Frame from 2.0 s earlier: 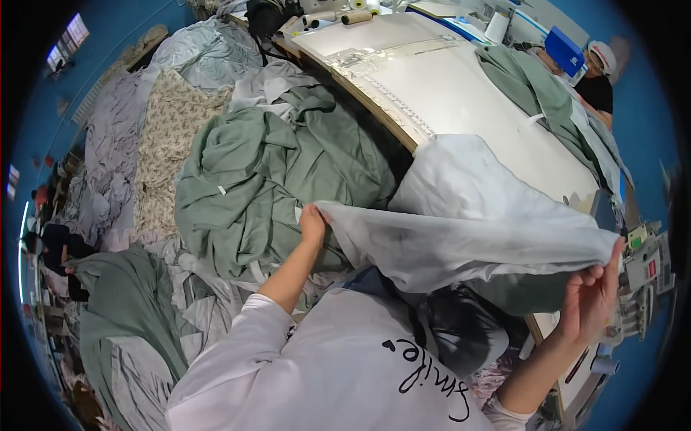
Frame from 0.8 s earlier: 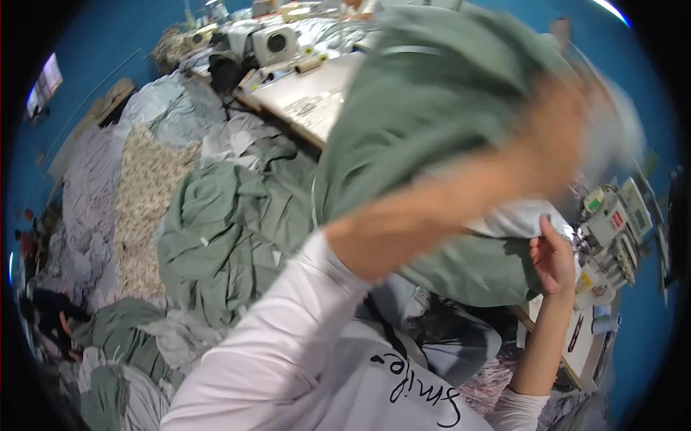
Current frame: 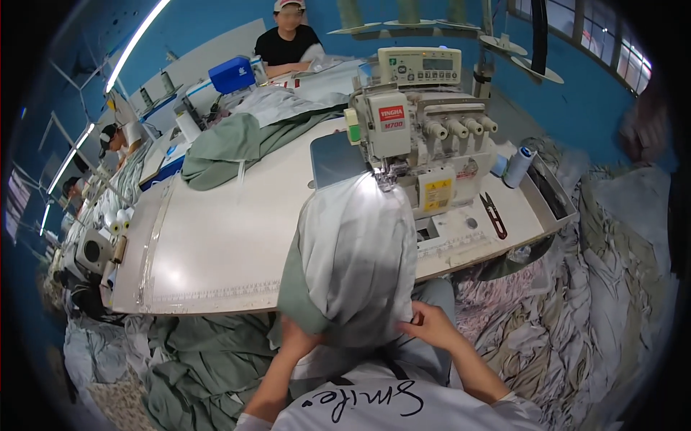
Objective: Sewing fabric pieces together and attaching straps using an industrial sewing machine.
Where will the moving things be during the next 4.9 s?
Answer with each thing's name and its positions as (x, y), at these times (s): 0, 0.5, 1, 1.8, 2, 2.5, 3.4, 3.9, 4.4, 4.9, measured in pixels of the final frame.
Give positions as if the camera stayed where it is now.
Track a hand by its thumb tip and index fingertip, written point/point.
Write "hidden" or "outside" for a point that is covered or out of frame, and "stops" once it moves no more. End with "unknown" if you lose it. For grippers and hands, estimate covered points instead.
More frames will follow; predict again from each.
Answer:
light grey and green fabric cover: (348, 259) (301, 261) (309, 237) (308, 190) (305, 180) (302, 174) (308, 195) (315, 198) (321, 189) (312, 198)
left hand: (317, 325)/(301, 306) (193, 291)/(207, 282) (197, 260)/(209, 244) (202, 97)/(210, 95) (209, 68)/(213, 68) (228, 21)/(232, 24) (283, 278)/(281, 271) (227, 147)/(226, 146) (256, 140)/(250, 128) (261, 193)/(260, 188)
right hand: (400, 322)/(406, 322) (411, 271)/(420, 272) (399, 224)/(402, 234) stops

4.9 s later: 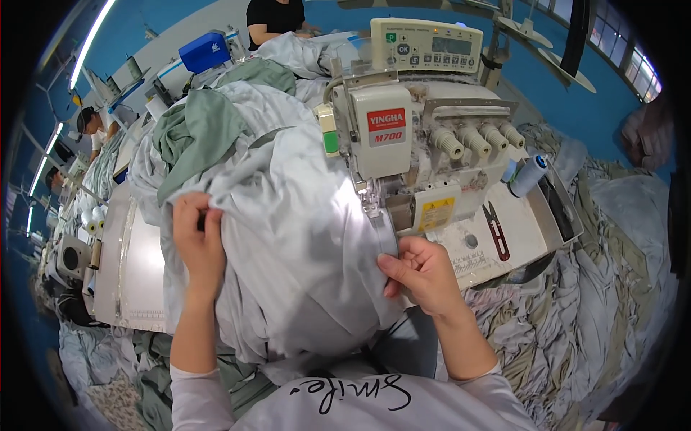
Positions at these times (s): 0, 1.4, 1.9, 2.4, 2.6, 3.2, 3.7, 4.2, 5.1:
light grey and green fabric cover: (275, 221) (242, 181) (233, 194) (242, 181) (232, 176) (264, 269) (210, 213) (215, 207) (229, 197)
left hand: (216, 211)/(213, 206) outside (354, 281)/(389, 256) (339, 274)/(362, 264) (330, 241)/(346, 236) (276, 190)/(291, 186) (287, 234)/(305, 213) (316, 270)/(348, 250) (329, 244)/(348, 217)
right hand: (383, 261)/(390, 265) (381, 266)/(390, 271) (386, 252)/(384, 258) (386, 257)/(381, 259) (332, 376)/(345, 375) (511, 364)/(487, 345) (358, 318)/(362, 292) (400, 304)/(419, 277) (378, 267)/(375, 264)

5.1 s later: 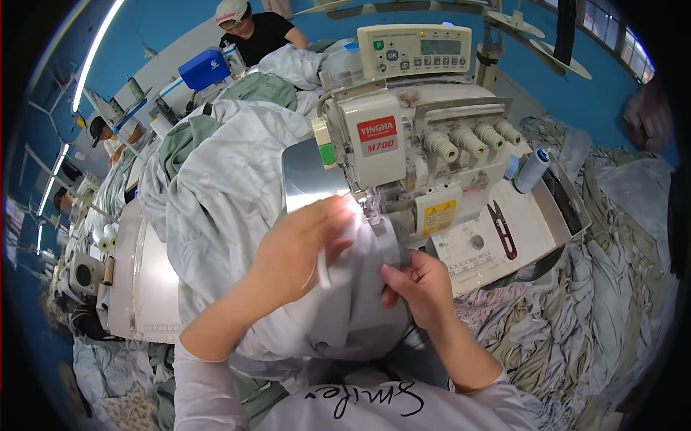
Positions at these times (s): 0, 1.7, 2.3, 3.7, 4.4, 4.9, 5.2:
light grey and green fabric cover: (238, 210) (267, 231) (270, 228) (275, 264) (257, 286) (271, 275) (281, 249)
left hand: (336, 251)/(353, 224) (164, 273)/(168, 289) (109, 180)/(116, 188) (339, 374)/(325, 352) (212, 382)/(210, 377) (453, 428)/(459, 426) (349, 383)/(355, 373)
right hand: (385, 272)/(382, 269) (387, 267)/(392, 270) (386, 267)/(392, 271) (361, 332)/(354, 319) (404, 248)/(396, 249) (428, 286)/(414, 280) (433, 307)/(425, 310)

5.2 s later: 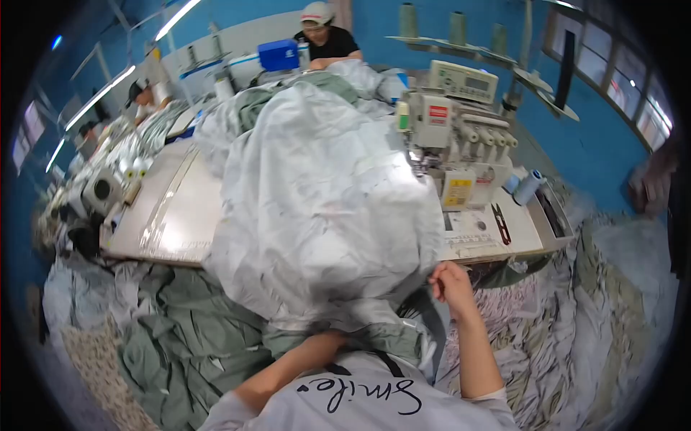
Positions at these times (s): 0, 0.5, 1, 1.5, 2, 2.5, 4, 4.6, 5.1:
light grey and green fabric cover: (318, 205) (319, 189) (317, 187) (334, 176) (341, 171) (351, 164) (324, 144) (331, 165) (342, 163)
left hand: (341, 351)/(349, 343) (250, 264)/(250, 261) (271, 256)/(270, 255) (252, 212)/(251, 210) (259, 150)/(257, 149) (268, 83)/(266, 84) outside (283, 223)/(280, 223) (271, 109)/(270, 113)
right hand: (437, 273)/(430, 274) (418, 288)/(417, 285) (426, 223)/(430, 220) (415, 210)/(414, 218) (412, 213)/(413, 220) (411, 216)/(416, 223) (411, 220)/(415, 226) (413, 213)/(416, 221) (416, 212)/(419, 221)

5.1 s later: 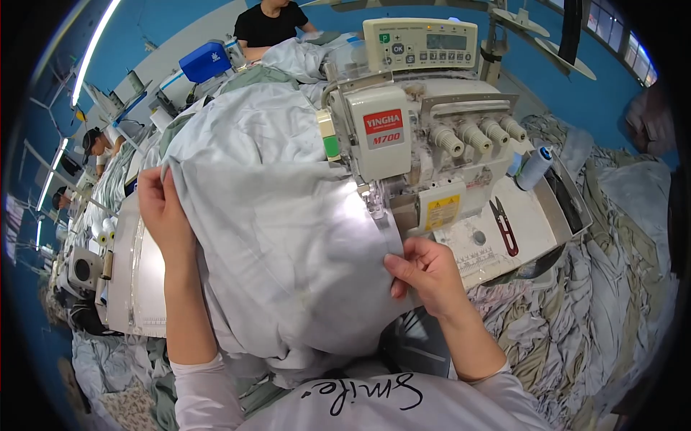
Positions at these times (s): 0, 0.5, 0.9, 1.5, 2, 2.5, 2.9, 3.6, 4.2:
light grey and green fabric cover: (275, 221) (276, 215) (288, 223) (272, 202) (260, 193) (257, 200) (266, 204) (248, 195) (261, 203)
left hand: (175, 171)/(178, 174) (234, 255)/(239, 238) (186, 169)/(189, 148) (164, 44)/(166, 33) (150, 12)/(148, 5) (297, 282)/(288, 247) (228, 198)/(229, 192) (370, 280)/(387, 247) (367, 289)/(381, 267)
right hand: (393, 259)/(399, 266) (392, 258)/(398, 263) (390, 258)/(397, 264) (390, 260)/(396, 265) (388, 263)/(398, 270) (388, 260)/(393, 273) (390, 259)/(393, 263) (402, 278)/(410, 272) (398, 270)/(409, 247)

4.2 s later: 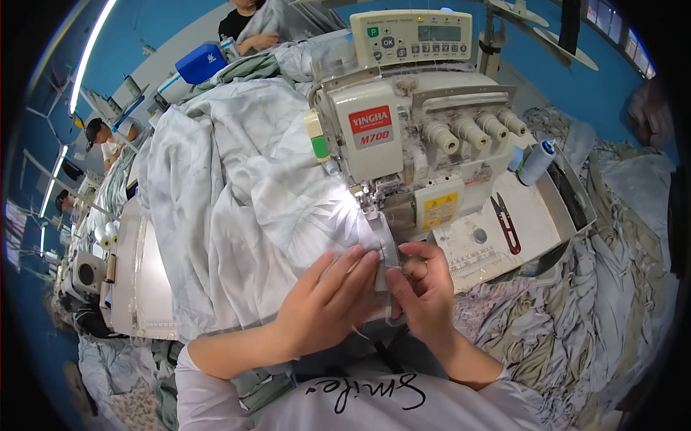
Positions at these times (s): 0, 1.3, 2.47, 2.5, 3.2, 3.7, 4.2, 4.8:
light grey and green fabric cover: (248, 210) (214, 199) (193, 230) (193, 230) (193, 230) (193, 230) (193, 230) (194, 256)
long narrow grey fabric strip: hidden hidden (398, 314) (391, 318) (135, 252) (157, 300) (377, 266) (378, 298)
left hand: (360, 294)/(374, 271) (316, 190)/(326, 176) (236, 260)/(204, 207) (263, 309)/(225, 233) (24, 236)/(32, 227) (87, 322)/(83, 258) (234, 275)/(198, 228) (274, 338)/(233, 312)
right hand: (392, 274)/(403, 249) (363, 178)/(384, 109) (399, 341)/(390, 336) (386, 358)/(377, 354) (286, 327)/(272, 290) (381, 278)/(383, 272) (395, 316)/(405, 280) (254, 343)/(254, 296)

